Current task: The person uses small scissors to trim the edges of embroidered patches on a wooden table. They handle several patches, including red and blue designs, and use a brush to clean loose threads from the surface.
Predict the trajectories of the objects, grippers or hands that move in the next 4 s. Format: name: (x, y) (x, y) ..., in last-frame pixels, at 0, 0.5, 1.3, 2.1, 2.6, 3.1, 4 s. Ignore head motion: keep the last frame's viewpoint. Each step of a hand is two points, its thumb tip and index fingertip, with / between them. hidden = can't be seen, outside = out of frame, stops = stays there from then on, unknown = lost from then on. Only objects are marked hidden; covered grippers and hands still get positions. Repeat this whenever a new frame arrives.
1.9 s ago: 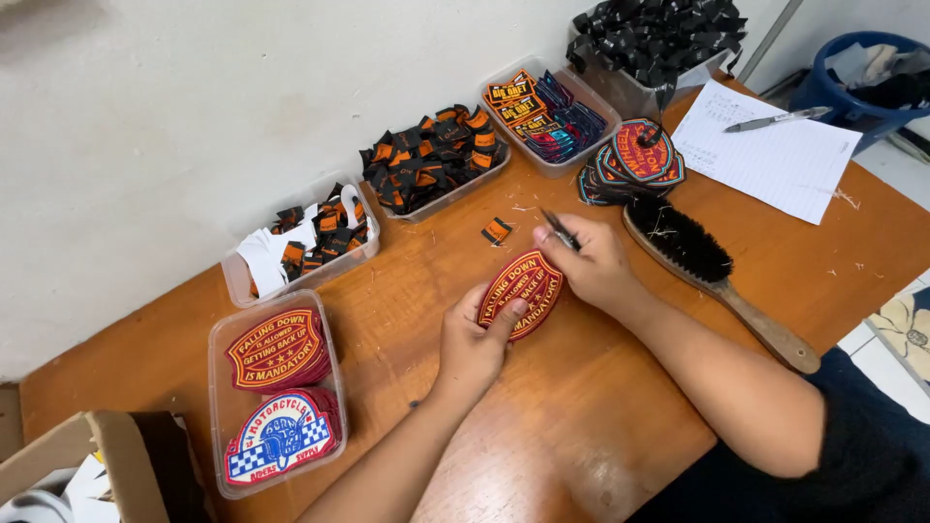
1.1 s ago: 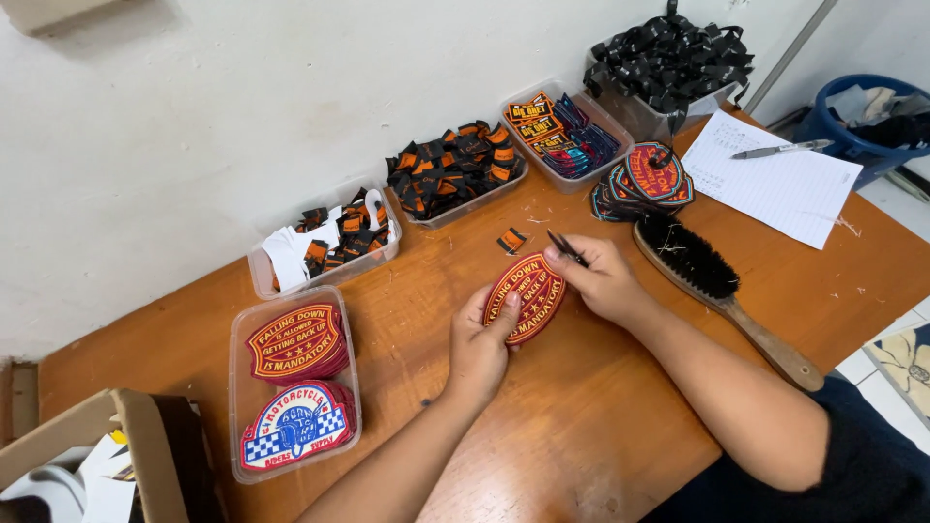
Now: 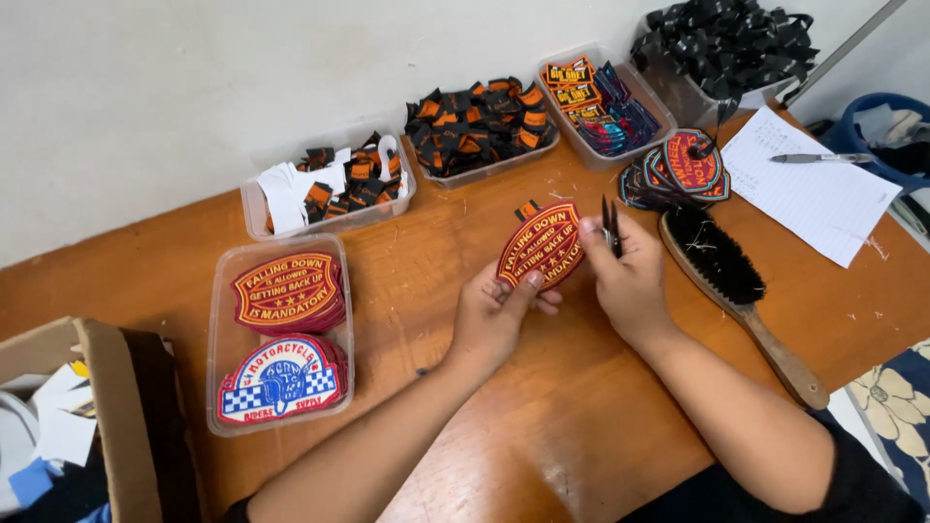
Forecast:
red embroidered patch with yellow text: (541, 248) (545, 241) (533, 227) (532, 231) (538, 230) (537, 237) (537, 241)
small black thread scissors: (612, 228) (611, 223) (548, 264) (552, 262) (557, 262) (550, 270) (550, 274)
left hand: (538, 268)/(542, 271) (534, 267)/(529, 247) (517, 261)/(517, 241) (520, 264)/(518, 252) (527, 263)/(526, 254) (523, 264)/(524, 253) (524, 269)/(524, 261)
right hand: (583, 217)/(582, 230) (586, 217)/(584, 226) (536, 263)/(536, 240) (543, 262)/(539, 244) (541, 264)/(537, 243) (537, 268)/(530, 257) (540, 273)/(535, 268)

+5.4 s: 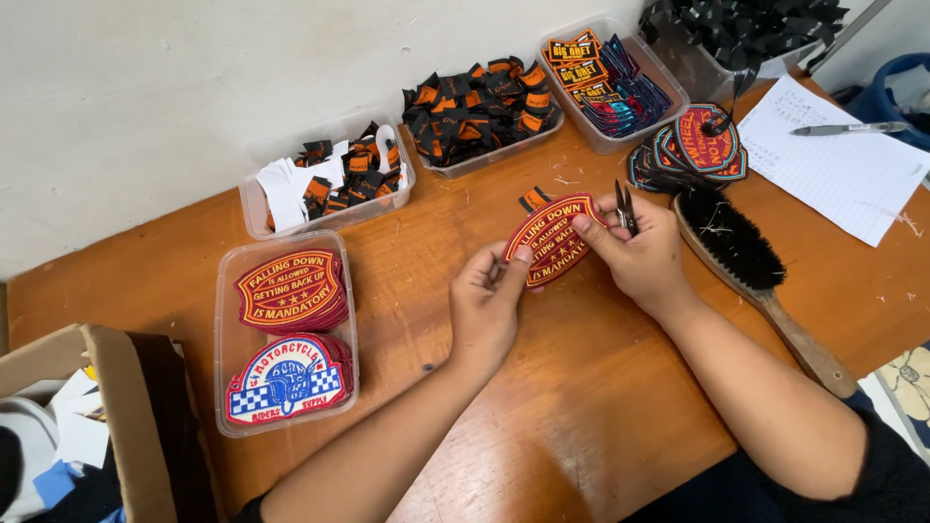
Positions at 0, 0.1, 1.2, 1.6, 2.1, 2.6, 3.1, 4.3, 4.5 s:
red embroidered patch with yellow text: (554, 240) (553, 242) (535, 244) (525, 235) (534, 281) (536, 291) (531, 288) (535, 298) (535, 300)
small black thread scissors: (626, 211) (625, 211) (612, 222) (601, 228) (600, 243) (579, 253) (604, 232) (568, 251) (564, 252)
left hand: (530, 248)/(533, 243) (503, 245)/(523, 249) (490, 240)/(514, 231) (481, 238)/(503, 227) (559, 269)/(539, 235) (552, 272)/(535, 252) (547, 258)/(535, 237) (546, 267)/(537, 247) (545, 267)/(535, 245)
right hand: (572, 219)/(587, 216) (576, 219)/(590, 218) (575, 224)/(582, 240) (564, 234)/(574, 243) (560, 246)/(572, 260) (557, 251)/(564, 256) (637, 213)/(578, 242) (570, 252)/(568, 259) (568, 255)/(565, 255)

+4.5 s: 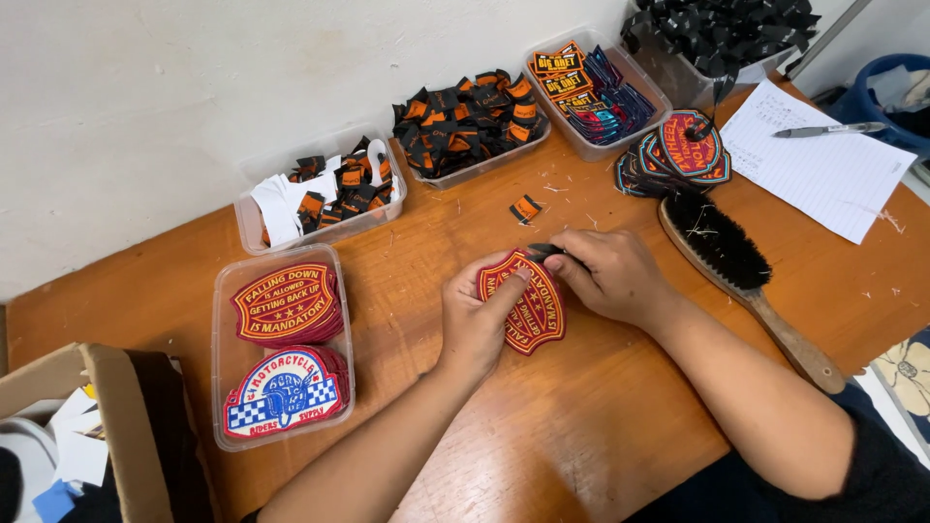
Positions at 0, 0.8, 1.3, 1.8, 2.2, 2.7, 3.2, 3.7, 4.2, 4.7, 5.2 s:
red embroidered patch with yellow text: (522, 301) (524, 306) (525, 308) (528, 311) (531, 290) (542, 299) (541, 293) (533, 248) (530, 239) (541, 223) (548, 246)
small black thread scissors: (549, 253) (554, 248) (545, 259) (576, 245) (598, 224) (598, 224) (595, 229) (604, 212) (589, 223) (603, 214) (613, 217)
left hand: (530, 268)/(520, 247) (539, 277)/(529, 254) (533, 282)/(527, 260) (539, 286)/(532, 263) (547, 281)/(536, 258) (565, 295)/(554, 269) (560, 292)/(544, 255) (507, 249)/(508, 229) (483, 242)/(499, 225) (493, 247)/(506, 250) (468, 245)/(488, 234)
right hand: (552, 256)/(550, 257) (562, 247)/(552, 260) (550, 257)/(550, 266) (546, 270)/(546, 248) (568, 218)/(565, 239) (560, 222)/(559, 238) (556, 250)/(557, 242) (575, 216)/(574, 226) (560, 219)/(578, 251) (579, 207)/(589, 241) (575, 214)/(589, 242)

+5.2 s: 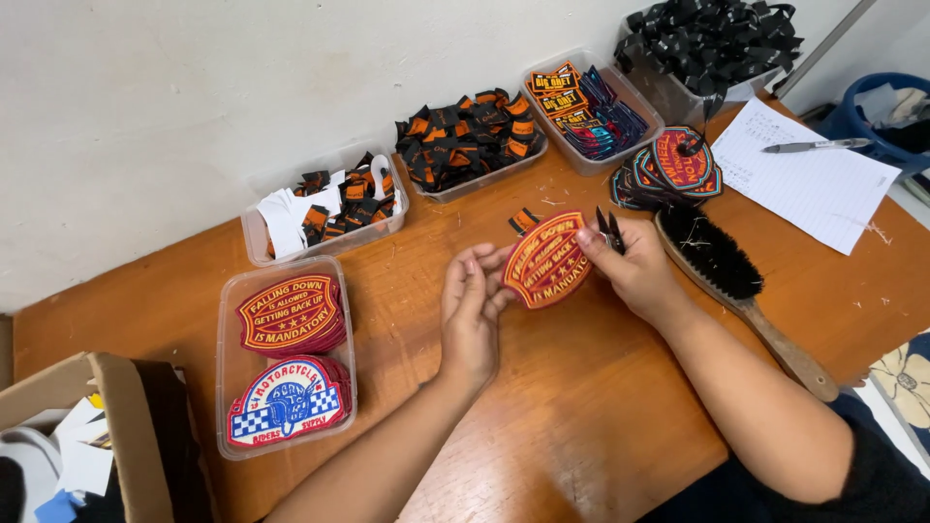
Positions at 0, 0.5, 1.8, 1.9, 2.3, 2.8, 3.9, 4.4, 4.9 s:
red embroidered patch with yellow text: (548, 260) (575, 329) (585, 392) (587, 389) (591, 395) (591, 396) (594, 405) (596, 417) (599, 418)
small black thread scissors: (610, 232) (638, 307) (661, 381) (659, 382) (636, 383) (635, 384) stops
left hand: (470, 260)/(489, 249) (582, 319)/(574, 297) (609, 383)/(602, 362) (598, 376)/(605, 360) (604, 388)/(612, 374) (615, 385)/(607, 367) (618, 397)/(610, 376) (623, 406)/(617, 384) (623, 410)/(620, 387)
right hand: (574, 230)/(587, 256) (595, 317)/(610, 324) (657, 377)/(638, 351) (646, 391)/(645, 358) (639, 396)/(634, 370) (633, 388)/(628, 365) (632, 388)/(625, 366) (624, 394)/(622, 370) (627, 394)/(621, 373)

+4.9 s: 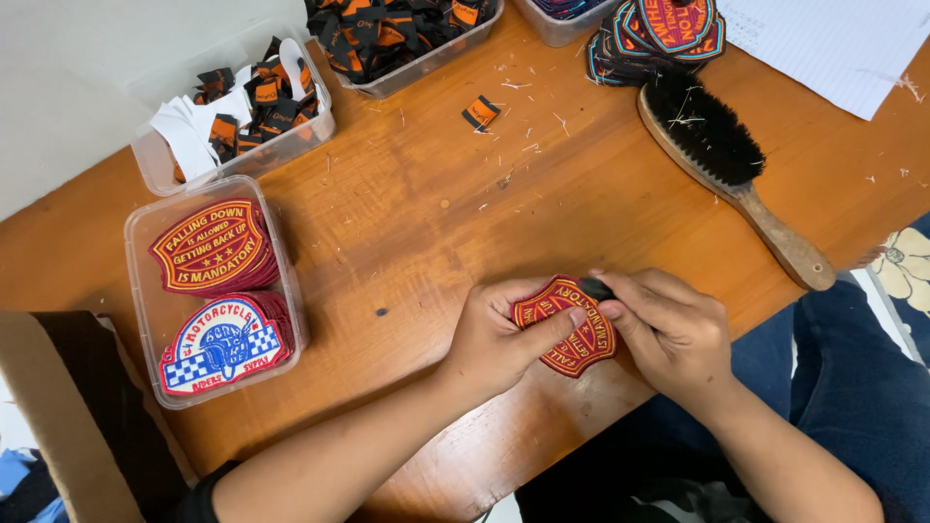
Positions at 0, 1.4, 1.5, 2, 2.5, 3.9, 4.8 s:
red embroidered patch with yellow text: (564, 324) (568, 330) (568, 329) (569, 336) (569, 343) (559, 357) (558, 364)
small black thread scissors: (600, 291) (600, 292) (599, 291) (599, 293) (598, 297) (603, 318) (606, 343)
left hand: (590, 313)/(588, 288) (588, 322)/(587, 298) (588, 322)/(587, 298) (586, 333)/(586, 306) (582, 344)/(588, 319) (578, 355)/(581, 338) (596, 338)/(602, 346)
right hand: (595, 295)/(589, 273) (597, 297)/(590, 275) (596, 298)/(587, 277) (597, 300)/(592, 274) (600, 301)/(590, 283) (607, 309)/(579, 302) (622, 295)/(652, 359)

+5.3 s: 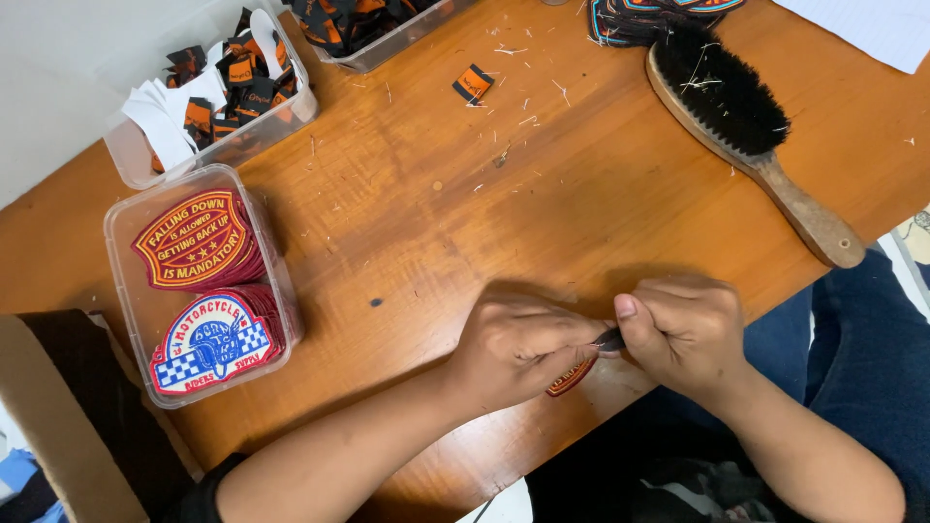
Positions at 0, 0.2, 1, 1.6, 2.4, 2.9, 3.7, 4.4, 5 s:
red embroidered patch with yellow text: (567, 363) (568, 363) (568, 366) (566, 366) (563, 365) (564, 366) (584, 260) (591, 246) (173, 214)
small black thread scissors: (612, 340) (611, 340) (612, 341) (609, 336) (606, 334) (624, 327) (676, 257) (705, 214) (235, 156)
left hand: (610, 337)/(607, 343) (611, 336)/(610, 345) (610, 338)/(615, 335) (613, 336)/(613, 336) (605, 332)/(610, 329) (623, 335)/(620, 334) (586, 294)/(571, 236) (518, 237)/(524, 257) (560, 307)/(554, 298)
right hand: (625, 283)/(661, 351) (624, 286)/(656, 353) (625, 289)/(659, 352) (622, 283)/(661, 349) (624, 281)/(666, 349) (647, 271)/(668, 343) (626, 250)/(627, 255) (655, 236)/(657, 235) (221, 208)/(231, 199)

